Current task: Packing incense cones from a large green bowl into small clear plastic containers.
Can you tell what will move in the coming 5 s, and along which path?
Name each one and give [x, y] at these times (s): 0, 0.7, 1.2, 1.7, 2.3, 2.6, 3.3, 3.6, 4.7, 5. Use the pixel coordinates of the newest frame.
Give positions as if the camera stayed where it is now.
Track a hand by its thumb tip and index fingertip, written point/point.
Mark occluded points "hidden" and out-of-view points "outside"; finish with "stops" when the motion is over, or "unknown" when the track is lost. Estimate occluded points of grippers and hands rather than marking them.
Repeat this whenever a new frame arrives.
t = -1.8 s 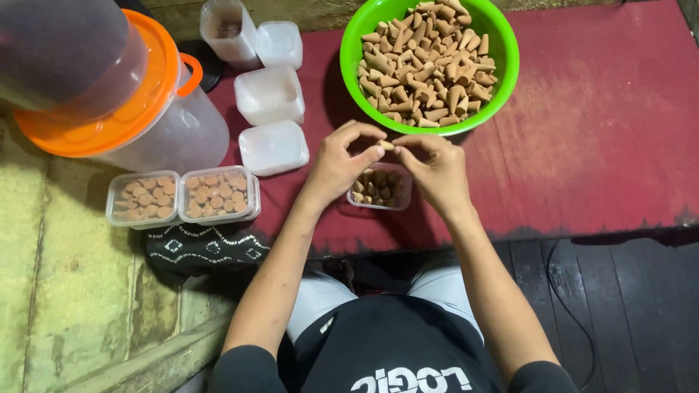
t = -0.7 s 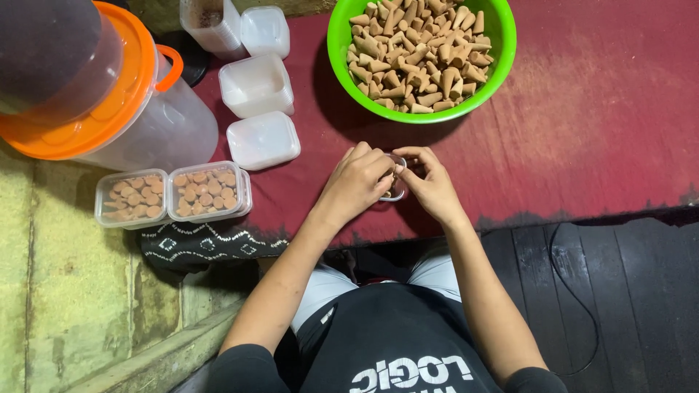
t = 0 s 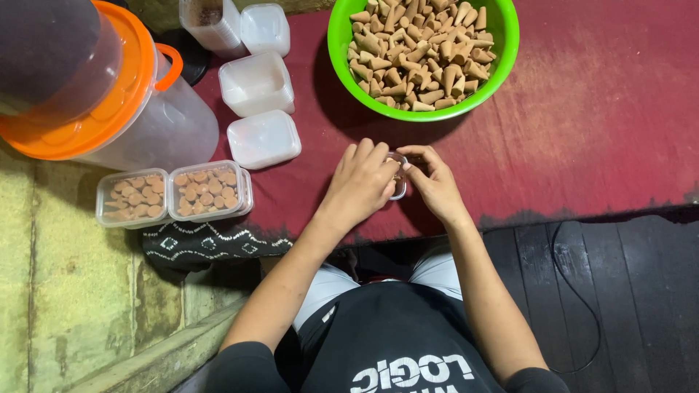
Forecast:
left hand: [392, 179]/[389, 173] [393, 175]/[393, 172] [392, 179]/[397, 165] [389, 183]/[395, 169] [362, 171]/[364, 168] [390, 177]/[391, 172] [392, 180]/[395, 170] [388, 171]/[394, 162] [381, 179]/[382, 166] [377, 178]/[378, 169]
right hand: [402, 169]/[397, 152] [409, 167]/[401, 151] [408, 166]/[400, 151] [406, 168]/[399, 152] [402, 166]/[400, 142] [416, 161]/[410, 144] [407, 166]/[401, 152] [406, 167]/[402, 151] [395, 174]/[390, 149] [398, 164]/[394, 146]

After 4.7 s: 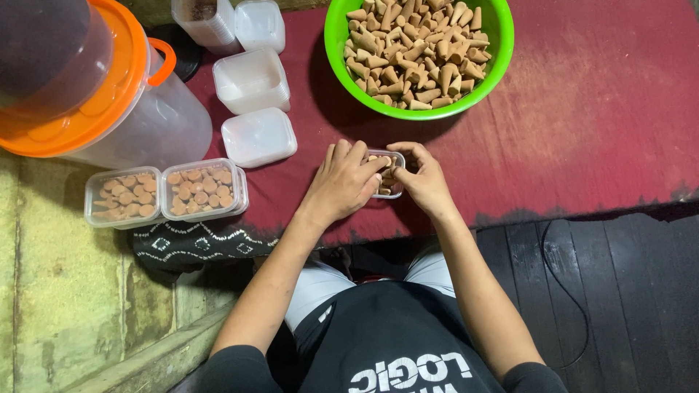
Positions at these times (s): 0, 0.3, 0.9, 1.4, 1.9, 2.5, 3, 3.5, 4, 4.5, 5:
left hand: [379, 178]/[381, 164] [375, 176]/[377, 167] [391, 203]/[371, 180] [387, 201]/[374, 182] [389, 198]/[373, 182] [389, 199]/[372, 179] [380, 193]/[373, 164] [361, 192]/[364, 156] [390, 207]/[375, 171] [388, 197]/[377, 171] [380, 184]/[374, 174]

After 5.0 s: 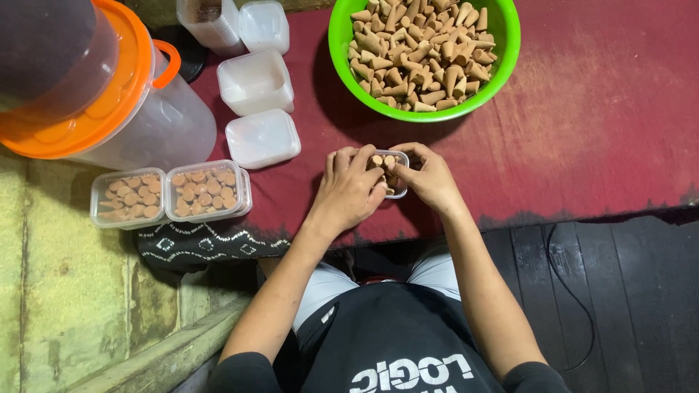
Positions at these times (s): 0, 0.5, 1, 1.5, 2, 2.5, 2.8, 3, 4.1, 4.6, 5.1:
left hand: [384, 185]/[378, 175] [398, 195]/[382, 175] [393, 190]/[383, 173] [366, 187]/[365, 167] [365, 190]/[362, 168] [367, 192]/[361, 166] [368, 192]/[363, 165] [368, 191]/[362, 166] [373, 199]/[356, 152] [376, 200]/[351, 149] [373, 122]/[374, 112]
right hand: [388, 168]/[390, 151] [388, 169]/[389, 152] [409, 176]/[413, 172] [398, 176]/[410, 168] [408, 167]/[411, 161] [405, 171]/[406, 164] [401, 176]/[402, 166] [400, 176]/[401, 167] [410, 171]/[401, 152] [421, 166]/[415, 143] [468, 104]/[454, 93]

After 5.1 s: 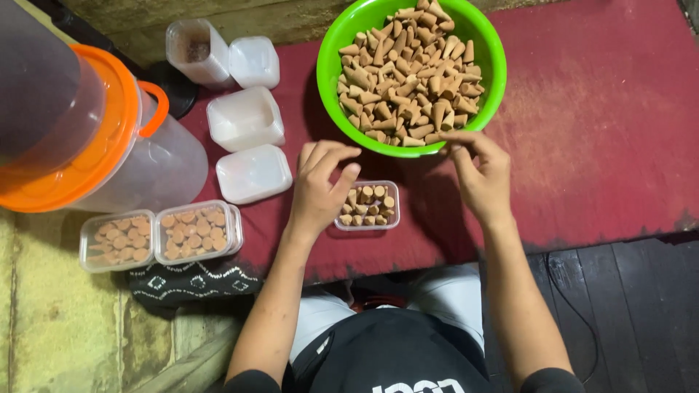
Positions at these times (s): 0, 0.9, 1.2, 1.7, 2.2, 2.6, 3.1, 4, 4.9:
tan incense cone: hidden hidden [411, 102] [385, 163] [375, 201] stops
left hand: [358, 165]/[359, 155] [430, 110]/[425, 107] [402, 105]/[398, 92] [382, 165]/[379, 152] [370, 201]/[369, 197] [375, 207]/[377, 200] [362, 207]/[353, 207] [364, 211]/[357, 208] [371, 211]/[372, 201]
right hand: [452, 145]/[437, 135] [445, 105]/[447, 100] [441, 106]/[439, 94] [398, 170]/[394, 164] [391, 199]/[386, 189] [391, 199]/[386, 190] [390, 202]/[386, 190] [389, 203]/[385, 191] [387, 202]/[385, 198]

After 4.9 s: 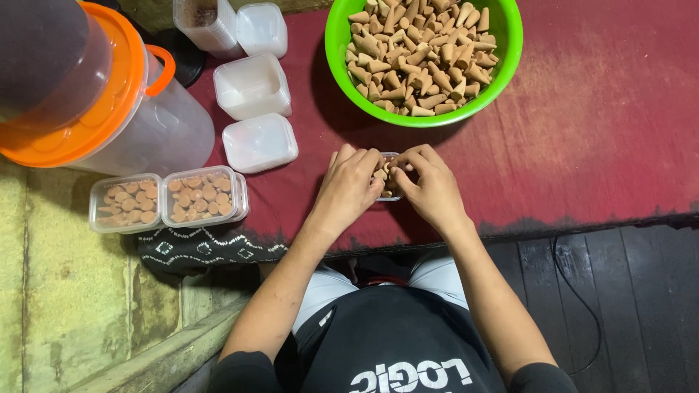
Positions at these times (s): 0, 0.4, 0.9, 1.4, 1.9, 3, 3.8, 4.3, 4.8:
left hand: [377, 181]/[378, 171] [381, 181]/[383, 178] [366, 181]/[366, 181] [375, 189]/[375, 183] [352, 179]/[355, 174] [374, 185]/[372, 181] [374, 185]/[374, 177] [370, 182]/[370, 184] [379, 192]/[382, 186]
right hand: [393, 172]/[392, 167] [394, 171]/[391, 164] [392, 171]/[390, 163] [392, 168]/[391, 164] [390, 175]/[388, 162] [387, 175]/[386, 163] [388, 175]/[387, 165] [408, 171]/[403, 160] [405, 174]/[398, 166]

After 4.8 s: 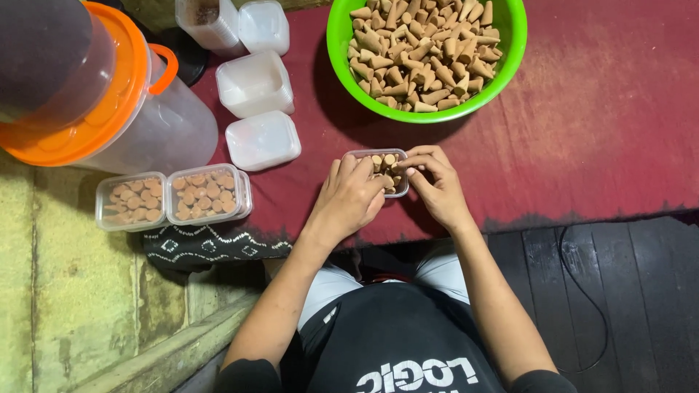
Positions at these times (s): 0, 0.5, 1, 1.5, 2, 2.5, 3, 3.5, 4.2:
left hand: [382, 189]/[385, 183] [386, 192]/[387, 184] [392, 199]/[383, 175] [390, 187]/[385, 169] [387, 179]/[383, 172] [392, 178]/[382, 172] [389, 173]/[380, 169] [388, 173]/[378, 171] [389, 166]/[381, 170]

